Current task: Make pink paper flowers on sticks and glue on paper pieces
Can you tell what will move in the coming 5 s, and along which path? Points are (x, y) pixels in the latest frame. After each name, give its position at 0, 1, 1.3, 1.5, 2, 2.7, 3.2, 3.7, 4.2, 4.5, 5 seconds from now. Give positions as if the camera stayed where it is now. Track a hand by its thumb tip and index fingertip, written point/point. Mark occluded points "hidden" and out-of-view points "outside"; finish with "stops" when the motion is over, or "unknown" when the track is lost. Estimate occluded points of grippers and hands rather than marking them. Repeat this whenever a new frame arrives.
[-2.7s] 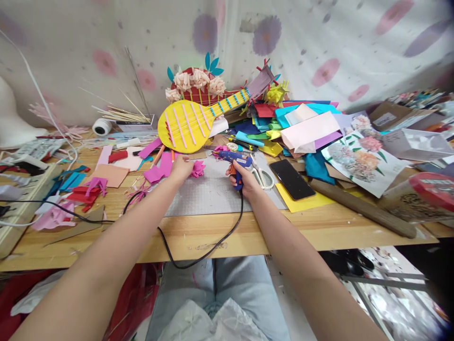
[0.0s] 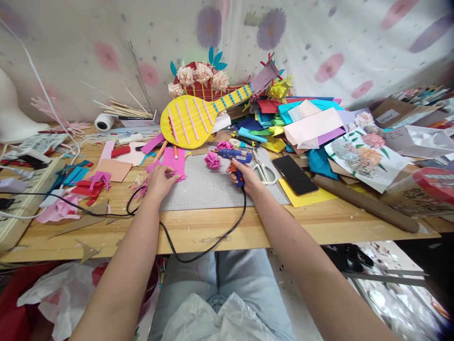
blue hot glue gun: (238, 158) (238, 159) (237, 159) (237, 159) (237, 159) (220, 168) stops
small pink paper petal: (182, 177) (181, 175) (181, 175) (180, 175) (179, 175) (191, 174) stops
left hand: (180, 175)/(174, 172) (180, 172)/(177, 174) (178, 172)/(178, 171) (178, 172)/(177, 171) (176, 170)/(174, 171) (192, 171)/(190, 174) stops
right hand: (233, 159)/(231, 166) (233, 160)/(231, 167) (232, 160)/(231, 168) (232, 160)/(231, 168) (231, 161)/(230, 169) (214, 174)/(222, 183) (214, 176)/(220, 182) stops

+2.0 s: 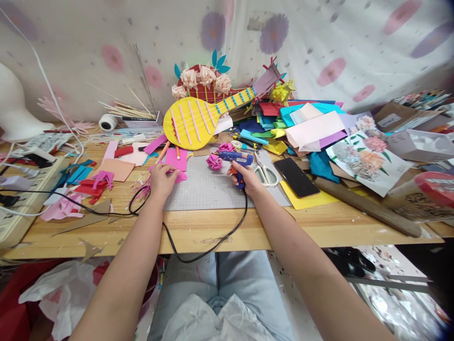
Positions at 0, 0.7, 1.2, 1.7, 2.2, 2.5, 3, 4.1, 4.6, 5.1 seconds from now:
blue hot glue gun: (239, 161) (222, 169) (222, 170) (222, 170) (221, 171) (221, 171) (221, 171) (253, 155) stops
small pink paper petal: (182, 175) (193, 174) (194, 174) (197, 176) (196, 176) (195, 176) (196, 176) (195, 171) (196, 164) hidden
left hand: (178, 170)/(177, 171) (194, 172)/(192, 175) (197, 172)/(194, 175) (198, 175)/(196, 177) (197, 173)/(195, 176) (195, 174)/(195, 176) (196, 174)/(195, 177) (194, 170)/(190, 173) (201, 161)/(194, 162) (215, 152)/(209, 152)
right hand: (234, 162)/(232, 170) (216, 175)/(224, 184) (216, 177)/(221, 183) (216, 176)/(220, 181) (216, 177)/(221, 182) (215, 178)/(220, 182) (216, 178)/(220, 182) (245, 153)/(245, 166) stops

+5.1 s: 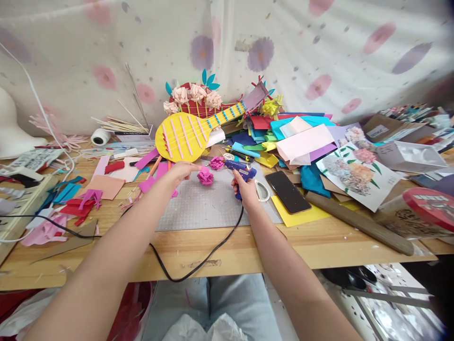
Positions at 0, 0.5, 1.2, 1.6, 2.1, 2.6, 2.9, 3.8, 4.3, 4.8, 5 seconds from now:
blue hot glue gun: (242, 171) (244, 171) (244, 170) (243, 170) (241, 172) (232, 175) (219, 184) (217, 185) (212, 190) stops
small pink paper petal: hidden hidden hidden hidden hidden (172, 193) (172, 193) (174, 191) (185, 192) stops
left hand: (205, 168)/(200, 169) (206, 172)/(197, 169) (205, 170)/(198, 169) (210, 172)/(201, 168) (211, 174)/(203, 168) (172, 172)/(172, 175) (167, 189)/(163, 192) (174, 189)/(170, 189) (189, 194)/(183, 187) stops
right hand: (234, 170)/(234, 182) (235, 169)/(235, 182) (236, 169)/(236, 181) (235, 169)/(235, 181) (233, 171)/(233, 182) (225, 178)/(224, 187) (213, 189)/(214, 195) (210, 191)/(213, 197) (206, 197)/(210, 200) stops

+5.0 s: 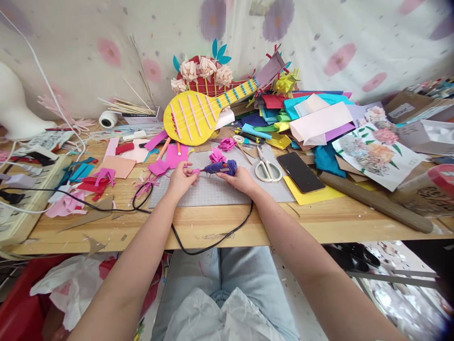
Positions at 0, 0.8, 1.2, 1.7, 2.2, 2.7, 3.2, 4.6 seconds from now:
blue hot glue gun: (223, 168) (222, 167) (226, 164) (227, 164) (223, 167) (220, 168) (239, 154) (229, 155)
small pink paper petal: (196, 171) (197, 173) (198, 172) (197, 171) (196, 172) (196, 172) (195, 172) (209, 173)
left hand: (199, 172)/(192, 165) (201, 173)/(193, 166) (201, 173)/(193, 165) (198, 172)/(192, 165) (198, 172)/(193, 165) (197, 172)/(193, 165) (196, 172)/(187, 169) (211, 176)/(212, 172)
right hand: (217, 174)/(221, 178) (216, 173)/(221, 178) (219, 169)/(226, 179) (220, 169)/(226, 179) (217, 173)/(222, 178) (215, 175)/(219, 179) (233, 155)/(235, 167) (214, 171)/(221, 162)

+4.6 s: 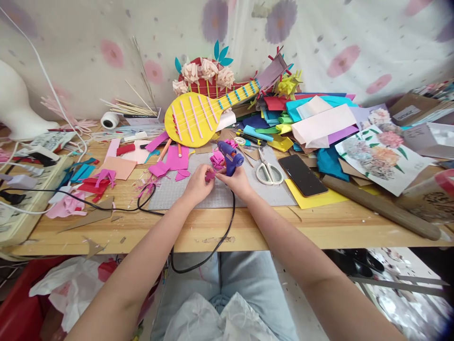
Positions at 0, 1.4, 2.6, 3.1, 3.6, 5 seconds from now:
blue hot glue gun: (230, 157) (236, 156) (254, 153) (254, 152) (253, 152) (242, 149)
left hand: (211, 179)/(213, 174) (215, 178)/(215, 173) (218, 157)/(205, 151) unknown
right hand: (214, 173)/(222, 165) (219, 169)/(227, 165) (239, 157)/(243, 158) (239, 157)/(241, 159) (239, 158)/(242, 159) (232, 154)/(236, 154)

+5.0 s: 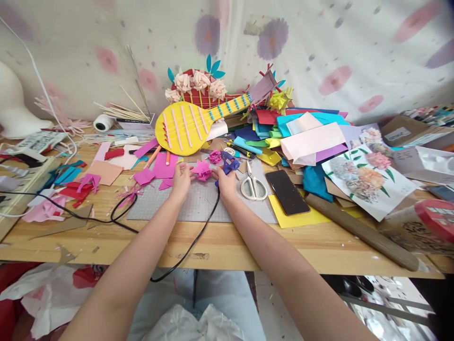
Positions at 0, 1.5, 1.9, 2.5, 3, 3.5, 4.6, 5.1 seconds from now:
blue hot glue gun: (228, 162) (221, 167) (220, 167) (221, 165) (214, 168) (216, 169) (215, 176) (215, 175)
small pink paper petal: hidden (171, 183) (171, 183) (169, 175) (196, 179) (198, 180) (188, 177) (188, 176)
left hand: (188, 164)/(188, 164) (173, 180)/(174, 175) (173, 184)/(170, 170) (176, 174)/(168, 160) (198, 182)/(191, 169) (201, 181)/(198, 183) (193, 176)/(190, 179) (193, 176)/(189, 180)
right hand: (218, 167)/(223, 166) (212, 173)/(215, 173) (211, 174)/(214, 174) (209, 173)/(213, 171) (199, 182)/(207, 176) (202, 179)/(207, 175) (209, 183)/(216, 188) (210, 182)/(217, 188)

